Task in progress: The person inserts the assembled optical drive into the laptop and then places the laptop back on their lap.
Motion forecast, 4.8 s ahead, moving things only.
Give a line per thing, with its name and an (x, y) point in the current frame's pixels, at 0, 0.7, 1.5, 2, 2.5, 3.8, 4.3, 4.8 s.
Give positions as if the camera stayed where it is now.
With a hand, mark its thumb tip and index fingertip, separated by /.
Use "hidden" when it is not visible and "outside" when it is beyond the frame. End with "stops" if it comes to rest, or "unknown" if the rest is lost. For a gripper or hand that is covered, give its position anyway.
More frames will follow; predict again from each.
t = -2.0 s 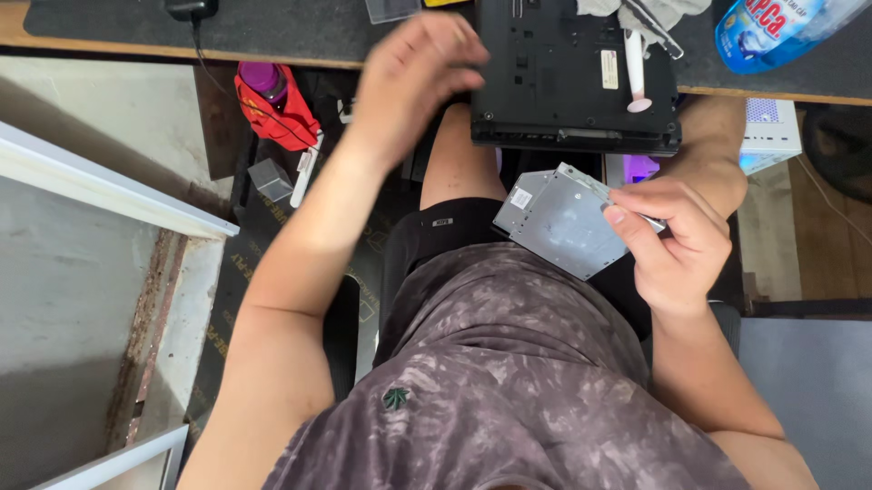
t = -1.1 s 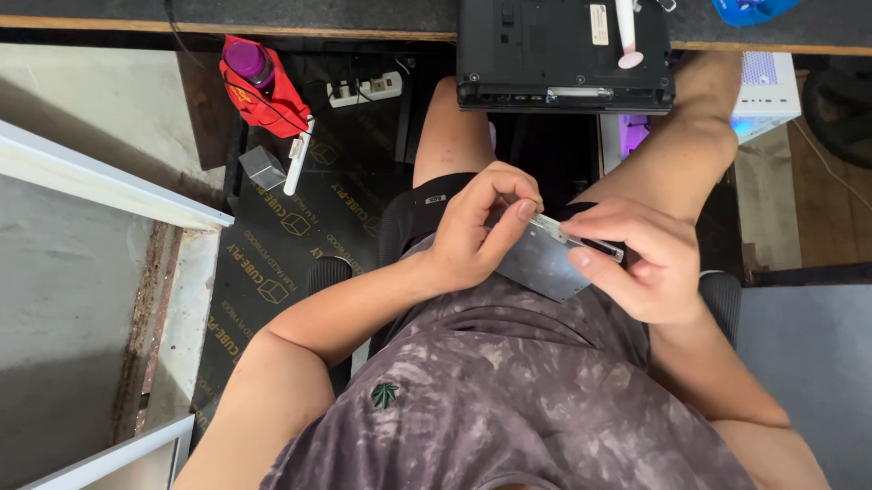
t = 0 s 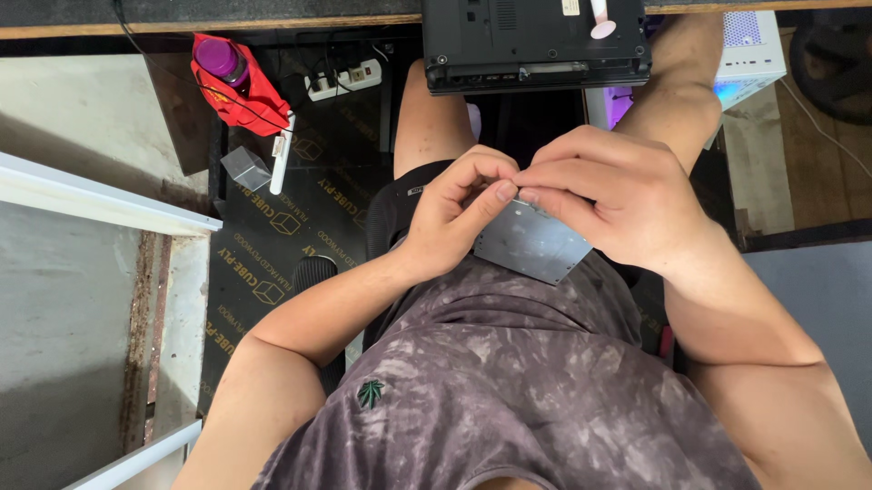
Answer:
silver laptop optical drive: (534, 238) (529, 238) (551, 242) stops
left hand: (507, 187)/(518, 185) (532, 220)/(535, 194) (552, 251)/(546, 230) (553, 253)/(547, 237) (553, 255)/(546, 237) (550, 245)/(550, 233) stops
right hand: (528, 189)/(521, 181) (541, 190)/(542, 188) (562, 231)/(565, 231) (568, 237)/(569, 237) (561, 237)/(559, 235) (570, 229)/(556, 246) (562, 234)/(557, 245) (559, 238)/(558, 238)

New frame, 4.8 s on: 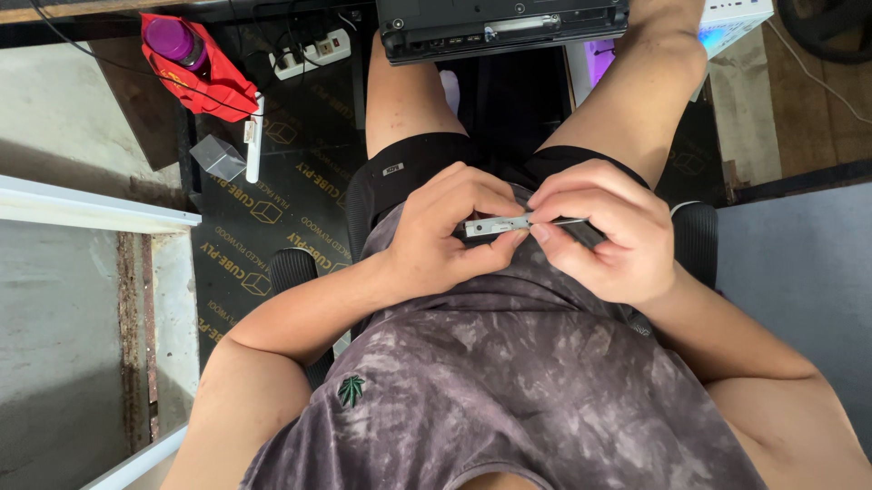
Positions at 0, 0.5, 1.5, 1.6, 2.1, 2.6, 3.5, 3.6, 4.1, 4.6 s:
silver laptop optical drive: (523, 226) (522, 223) (521, 217) (522, 216) (521, 206) (519, 205) (522, 204) (523, 206) (516, 204) (512, 203)
left hand: (527, 227)/(524, 215) (525, 227)/(525, 211) (526, 221)/(527, 203) (528, 219)/(532, 202) (519, 213)/(522, 189) (519, 203)/(525, 187) (515, 200)/(516, 183) stops
right hand: (535, 218)/(533, 218) (538, 206)/(537, 219) (544, 202)/(538, 215) (544, 200)/(538, 215) (538, 193)/(537, 203) (538, 180)/(534, 190) (538, 180)/(536, 178) (538, 183)/(531, 182) (532, 187)/(528, 196) (533, 188)/(526, 200)

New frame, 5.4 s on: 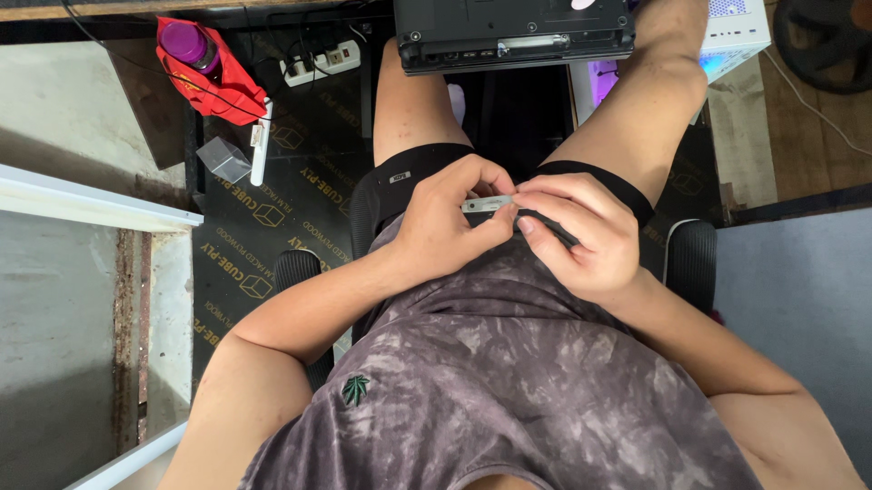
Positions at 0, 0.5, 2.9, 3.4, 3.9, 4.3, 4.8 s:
silver laptop optical drive: (504, 206) (504, 204) (508, 211) (526, 217) (514, 218) (518, 215) (515, 207)
left hand: (519, 205)/(511, 189) (515, 205)/(513, 191) (499, 211)/(500, 204) (517, 215)/(519, 202) (514, 220)/(514, 200) (512, 215)/(514, 200) (508, 198)/(511, 188)

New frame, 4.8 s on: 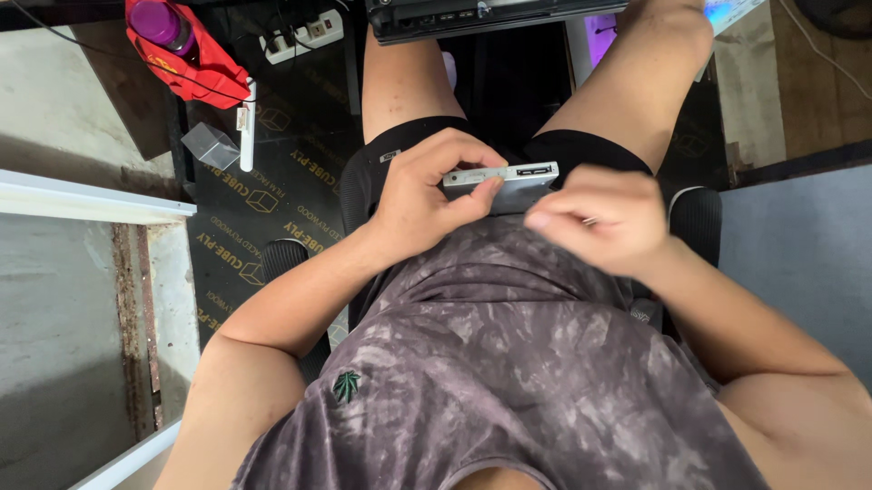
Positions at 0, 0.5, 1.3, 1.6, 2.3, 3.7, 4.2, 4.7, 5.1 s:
silver laptop optical drive: (507, 184) (506, 182) (491, 163) (482, 164) (512, 178) (505, 187) stops
small thin metal tool: (589, 220) (538, 214) (486, 208) (504, 198) (572, 154) (548, 187) stops
left hand: (499, 175)/(502, 164) (504, 182)/(504, 166) (484, 157)/(482, 142) (474, 145)/(476, 129) (507, 187)/(507, 161) (511, 196)/(507, 172) stops
right hand: (537, 200)/(541, 208) (493, 214)/(508, 220) (480, 216)/(498, 219) (490, 213)/(498, 211) (539, 149)/(539, 152) (529, 171)/(527, 181) stops

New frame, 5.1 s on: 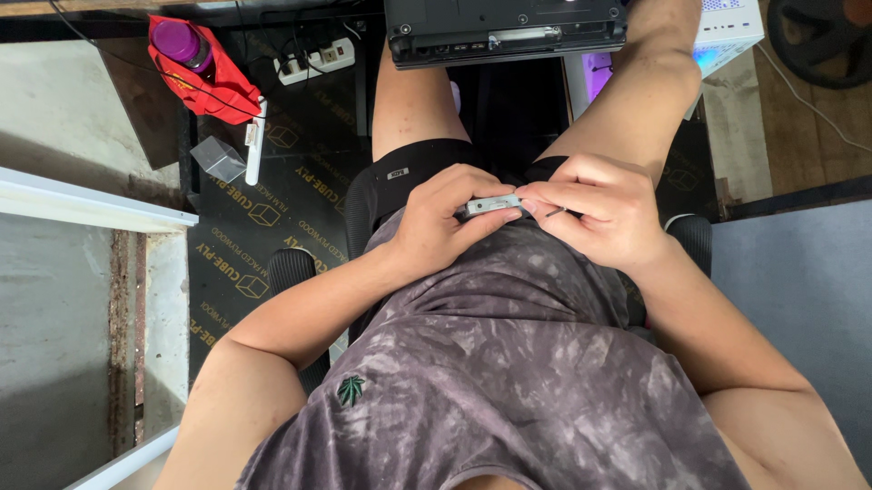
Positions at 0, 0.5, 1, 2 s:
right hand: (532, 192)/(528, 205) (536, 186)/(528, 203) (551, 182)/(529, 200) (540, 189)/(528, 204)

